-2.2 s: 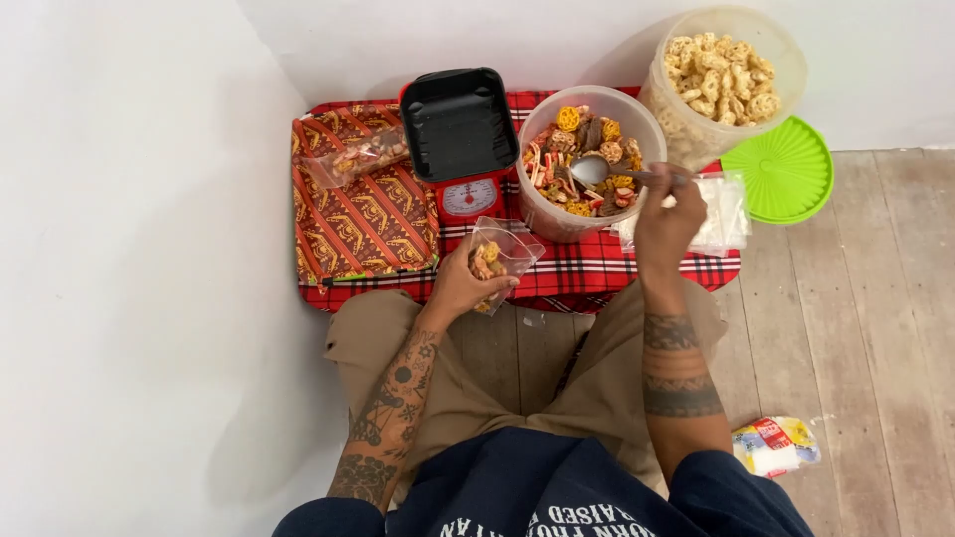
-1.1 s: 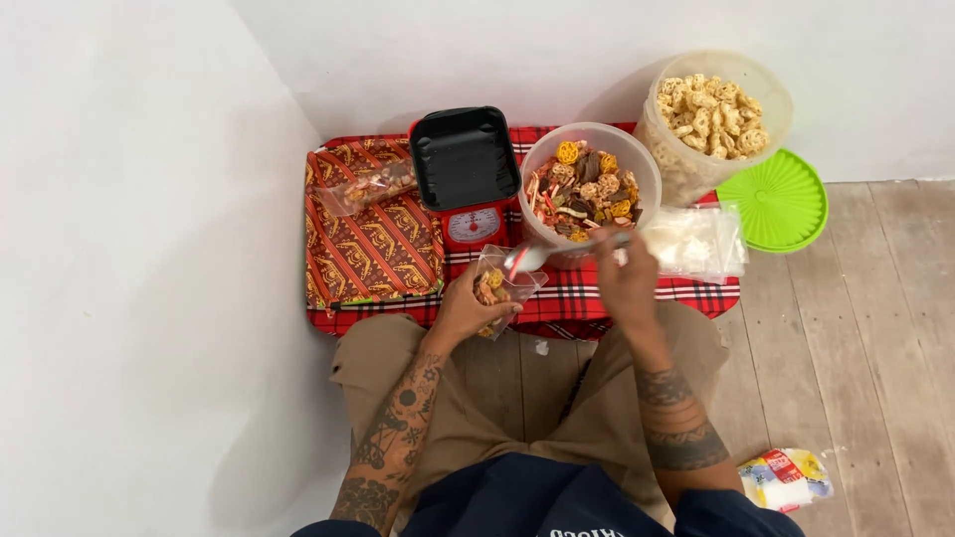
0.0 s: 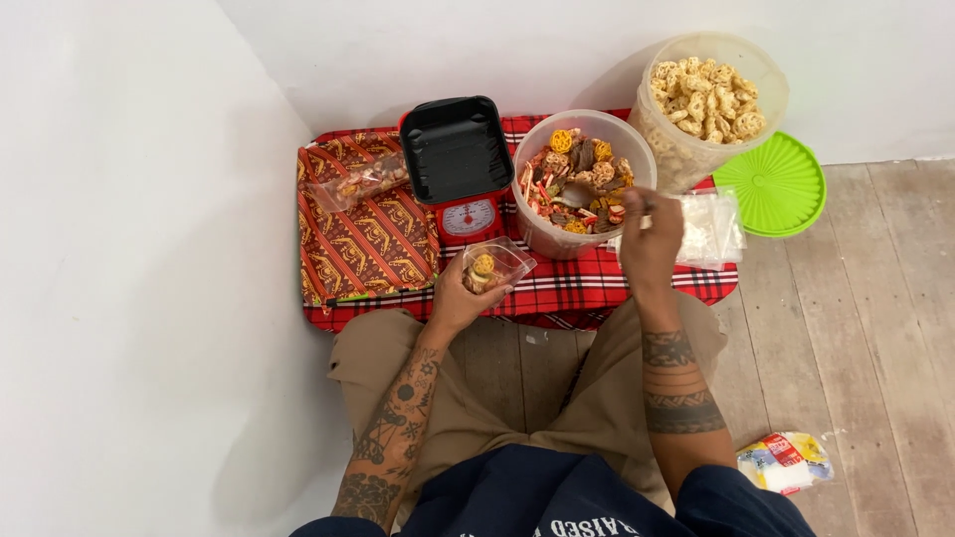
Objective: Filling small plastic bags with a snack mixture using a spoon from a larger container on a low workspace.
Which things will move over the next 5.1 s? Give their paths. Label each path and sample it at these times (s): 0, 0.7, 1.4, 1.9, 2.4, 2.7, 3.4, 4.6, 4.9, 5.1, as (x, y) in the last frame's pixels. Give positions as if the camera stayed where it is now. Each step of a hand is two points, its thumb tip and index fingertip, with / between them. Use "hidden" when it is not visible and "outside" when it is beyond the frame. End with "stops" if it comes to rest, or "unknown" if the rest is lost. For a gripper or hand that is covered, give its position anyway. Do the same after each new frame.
metal spoon: (607, 204) (616, 193) (607, 200) (618, 201) (523, 263) (519, 274) (498, 238) (519, 270) stops
small clear plastic snack bag: (491, 268) (490, 267) (489, 267) (491, 268) (492, 270) (492, 272) (483, 286) stops
right hand: (626, 191)/(627, 193) (663, 187)/(649, 187) (643, 190)/(631, 193) (665, 190)/(647, 192) (542, 251)/(539, 251) (531, 266)/(528, 263) (582, 247)/(596, 205) (544, 266)/(532, 243) (537, 267)/(523, 259) (543, 264)/(529, 258)

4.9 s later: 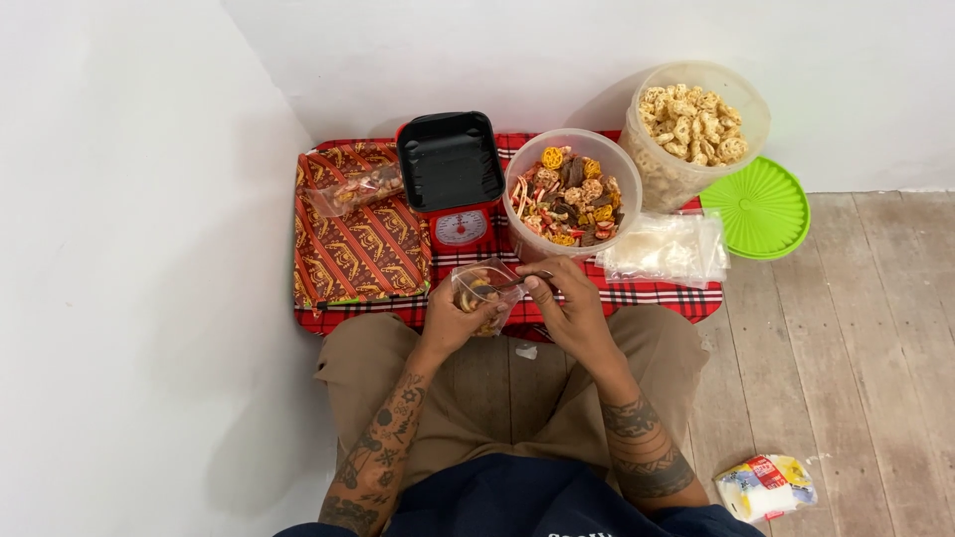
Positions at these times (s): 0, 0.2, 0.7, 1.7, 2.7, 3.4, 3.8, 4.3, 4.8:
metal spoon: (513, 282) (514, 284) (503, 290) (510, 284) (500, 294) (495, 295) (498, 297) (506, 296) (570, 252)
right hand: (529, 279)/(515, 271) (534, 277)/(521, 271) (516, 284)/(506, 280) (522, 281)/(513, 277) (511, 285)/(506, 287) (508, 291)/(500, 292) (512, 289)/(503, 295) (518, 290)/(509, 292) (623, 250)/(601, 247)

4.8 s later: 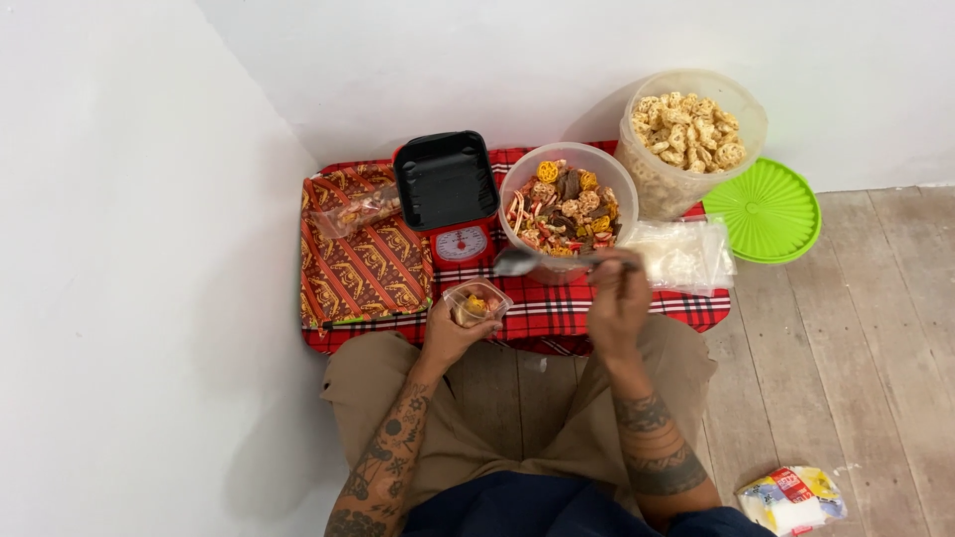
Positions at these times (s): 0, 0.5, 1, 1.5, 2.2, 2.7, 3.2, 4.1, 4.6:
metal spoon: (561, 261) (583, 242) stops
small clear plastic snack bag: (476, 304) (475, 305) (484, 316) (461, 231) (441, 141) (435, 149) (435, 151) (443, 159) (443, 159)
left hand: (505, 324)/(482, 290) (506, 324)/(481, 288) (505, 333)/(485, 299) (463, 262)/(426, 218) (467, 182)/(425, 144) (464, 185)/(426, 161) (459, 189)/(427, 164) (469, 300)/(472, 291) (463, 296)/(467, 288)
right hand: (612, 257)/(591, 255) (593, 248)/(599, 232) (500, 348)/(506, 320) (465, 267)/(473, 230) (467, 187)/(474, 144) (463, 195)/(464, 164) (461, 195)/(466, 160) (541, 291)/(536, 293) (544, 291)/(539, 293)

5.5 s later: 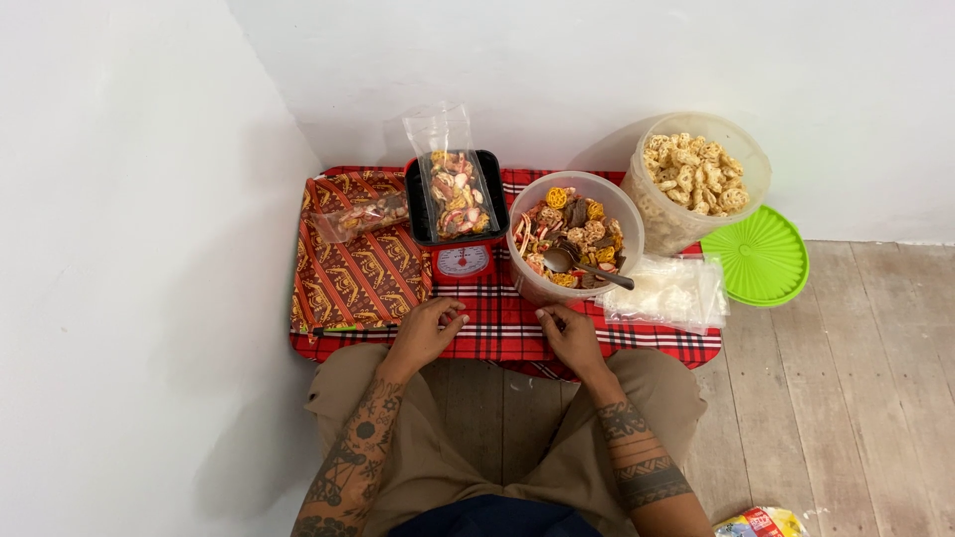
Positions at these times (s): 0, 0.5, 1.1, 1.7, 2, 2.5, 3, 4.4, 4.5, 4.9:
small clear plastic snack bag: (451, 179) (451, 179) (451, 179) (451, 179) (451, 179) (451, 179) (449, 170) (492, 326) stops
left hand: (461, 318)/(463, 309) (460, 318)/(463, 308) (461, 318)/(464, 309) (461, 319)/(463, 308) (455, 316)/(463, 308) (438, 254)/(420, 225) (458, 206)/(432, 202) (492, 353)/(489, 307) (493, 351)/(490, 308) (500, 349)/(494, 308)
right hand: (542, 316)/(538, 319) (542, 315)/(539, 319) (543, 316)/(539, 319) (543, 315)/(540, 319) (542, 315)/(540, 320) (486, 270)/(491, 259) (474, 221)/(484, 196) (519, 334)/(510, 320) (516, 337)/(512, 313) (504, 337)/(506, 309)

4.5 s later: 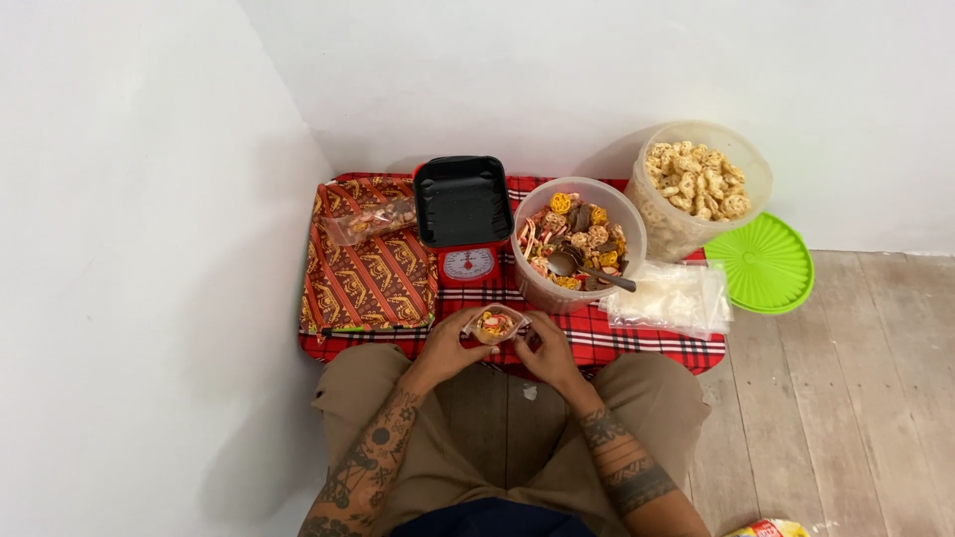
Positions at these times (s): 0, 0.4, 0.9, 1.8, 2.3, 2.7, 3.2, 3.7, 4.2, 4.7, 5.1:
small clear plastic snack bag: (494, 325) (496, 329) (494, 329) (494, 331) (493, 329) (478, 316) (441, 289) (457, 307) (469, 313) (477, 320) (477, 319)
left hand: (495, 353)/(491, 311) (501, 351)/(495, 311) (497, 350)/(492, 312) (492, 351)/(492, 315) (492, 350)/(492, 312) (488, 335)/(476, 295) (451, 308)/(446, 300) (466, 321)/(459, 296) (483, 329)/(468, 297) (486, 340)/(469, 306) (485, 338)/(469, 308)
right hand: (517, 339)/(513, 316) (506, 340)/(508, 311) (505, 338)/(505, 313) (532, 326)/(522, 322) (528, 327)/(518, 320) (532, 328)/(531, 315) (623, 305)/(662, 288) (600, 273)/(597, 268) (605, 257)/(604, 247) (612, 263)/(609, 260) (598, 264)/(596, 261)

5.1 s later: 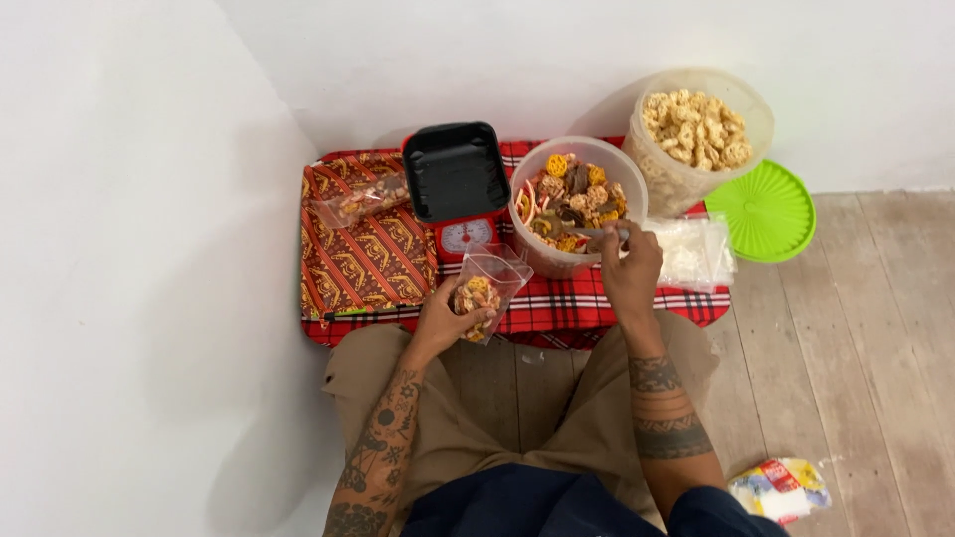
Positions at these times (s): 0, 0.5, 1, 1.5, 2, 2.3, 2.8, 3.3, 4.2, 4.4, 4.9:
metal spoon: (583, 231) (614, 214) (566, 257) (521, 278) (516, 291) (503, 296) stops
right hand: (606, 229)/(604, 226) (661, 218)/(652, 215) (606, 249)/(597, 243) (546, 276)/(534, 270) (534, 287)/(521, 283) (524, 297)/(512, 296) (523, 299)/(503, 293) (512, 300)/(494, 298) (516, 302)/(500, 299) (524, 301)/(506, 296) (526, 304)/(502, 299)

